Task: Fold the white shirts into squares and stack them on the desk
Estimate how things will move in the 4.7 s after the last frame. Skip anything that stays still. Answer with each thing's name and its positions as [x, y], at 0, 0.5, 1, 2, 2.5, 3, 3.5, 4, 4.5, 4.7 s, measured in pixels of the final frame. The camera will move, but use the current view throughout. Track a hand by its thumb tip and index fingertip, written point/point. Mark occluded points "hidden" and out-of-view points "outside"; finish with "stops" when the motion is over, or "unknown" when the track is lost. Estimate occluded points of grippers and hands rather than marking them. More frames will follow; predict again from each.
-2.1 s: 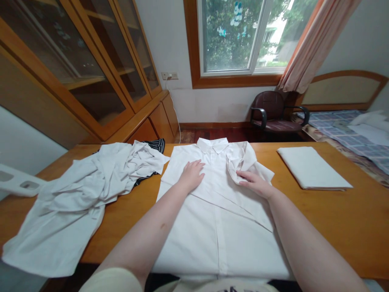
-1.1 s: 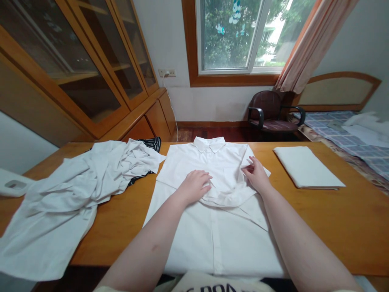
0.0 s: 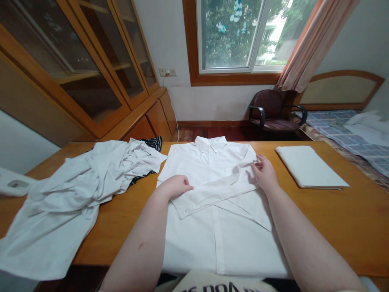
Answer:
left hand: [192, 189]/[187, 189] [180, 179]/[177, 182] [184, 175]/[180, 178] [183, 176]/[180, 177] [203, 185]/[204, 174] [203, 189]/[204, 174] [199, 199]/[203, 175] [199, 200]/[203, 175] [200, 201]/[204, 175] [197, 200]/[197, 176]
right hand: [252, 164]/[255, 156] [266, 164]/[262, 165] [251, 168]/[252, 167] [259, 178]/[264, 176] [252, 169]/[253, 161] [254, 166]/[255, 160] [258, 167]/[262, 164] [262, 169]/[264, 172] [243, 173]/[245, 163] [242, 173]/[245, 162]

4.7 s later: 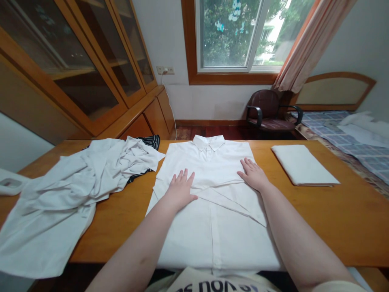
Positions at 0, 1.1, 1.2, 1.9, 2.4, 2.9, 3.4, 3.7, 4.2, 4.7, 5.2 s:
left hand: [194, 198]/[194, 174] [161, 217]/[172, 206] [162, 219]/[172, 209] [185, 213]/[192, 198] [181, 209]/[185, 207] [180, 207]/[183, 207] [181, 207]/[182, 207] [180, 207]/[182, 208] [180, 209]/[183, 209] [180, 213]/[181, 215] [178, 207]/[180, 189]
right hand: [238, 172]/[242, 161] [238, 170]/[241, 161] [238, 170]/[241, 161] [235, 174]/[241, 160] [243, 172]/[243, 174] [260, 166]/[261, 171] [256, 167]/[259, 174] [258, 170]/[260, 174] [258, 166]/[259, 172] [259, 169]/[260, 173] [257, 169]/[260, 170]

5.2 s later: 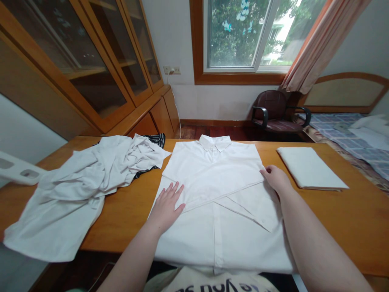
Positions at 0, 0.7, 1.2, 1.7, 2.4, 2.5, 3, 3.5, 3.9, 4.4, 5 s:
right hand: [262, 170]/[265, 171] [235, 163]/[238, 155] [245, 154]/[253, 146] [230, 159]/[233, 149] [226, 165]/[226, 153] [216, 178]/[216, 164] [245, 169]/[249, 159] [245, 166]/[249, 156] [245, 164]/[249, 155] [261, 156]/[263, 153] [253, 143]/[252, 141]

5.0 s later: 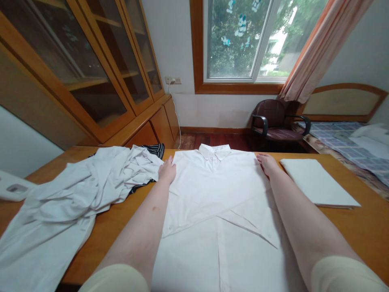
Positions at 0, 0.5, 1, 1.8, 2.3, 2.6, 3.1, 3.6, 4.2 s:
white collared button-up shirt: [219, 216] [219, 215] [219, 213] [220, 224] [221, 214] [221, 213] [221, 217] [221, 222] [222, 221]
left hand: [174, 164]/[171, 155] [177, 158]/[171, 150] [181, 156]/[179, 154] [184, 195]/[185, 181] [190, 174]/[189, 164] [184, 172]/[189, 168] [165, 167]/[169, 166] [170, 181]/[172, 185] [174, 166]/[170, 166]
right hand: [255, 154]/[254, 153] [250, 154]/[249, 155] [256, 152]/[257, 150] [260, 200]/[247, 188] [251, 178]/[244, 169] [255, 175]/[247, 168] [278, 173]/[273, 171] unknown

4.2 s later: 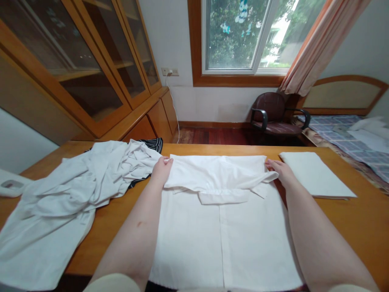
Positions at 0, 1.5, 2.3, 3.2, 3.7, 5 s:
left hand: [173, 160]/[169, 160] [169, 162]/[169, 163] [168, 178]/[165, 182] [168, 178]/[163, 186] [167, 174]/[165, 179] [171, 176]/[172, 168]

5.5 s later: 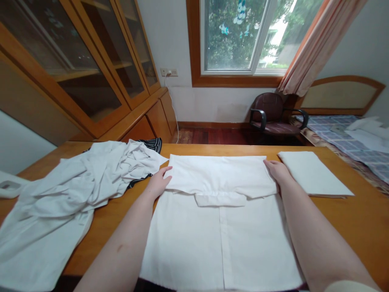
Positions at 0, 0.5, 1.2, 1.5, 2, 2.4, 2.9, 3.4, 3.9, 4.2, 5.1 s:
left hand: [170, 176]/[171, 167] [170, 176]/[171, 168] [170, 177]/[172, 167] [170, 177]/[171, 168] [169, 168]/[169, 161] [188, 167]/[186, 158] [187, 166]/[175, 157] [175, 163]/[167, 153] [169, 159]/[168, 154] [171, 158]/[171, 155] [177, 161]/[177, 155]
right hand: [264, 161]/[264, 165] [265, 159]/[264, 160] [264, 160]/[266, 158] [265, 162]/[268, 153] [263, 161]/[266, 155] [265, 164]/[264, 157] [262, 163]/[262, 157] [263, 161]/[264, 162] [263, 162]/[265, 159] [265, 160]/[266, 159] [261, 161]/[261, 159]

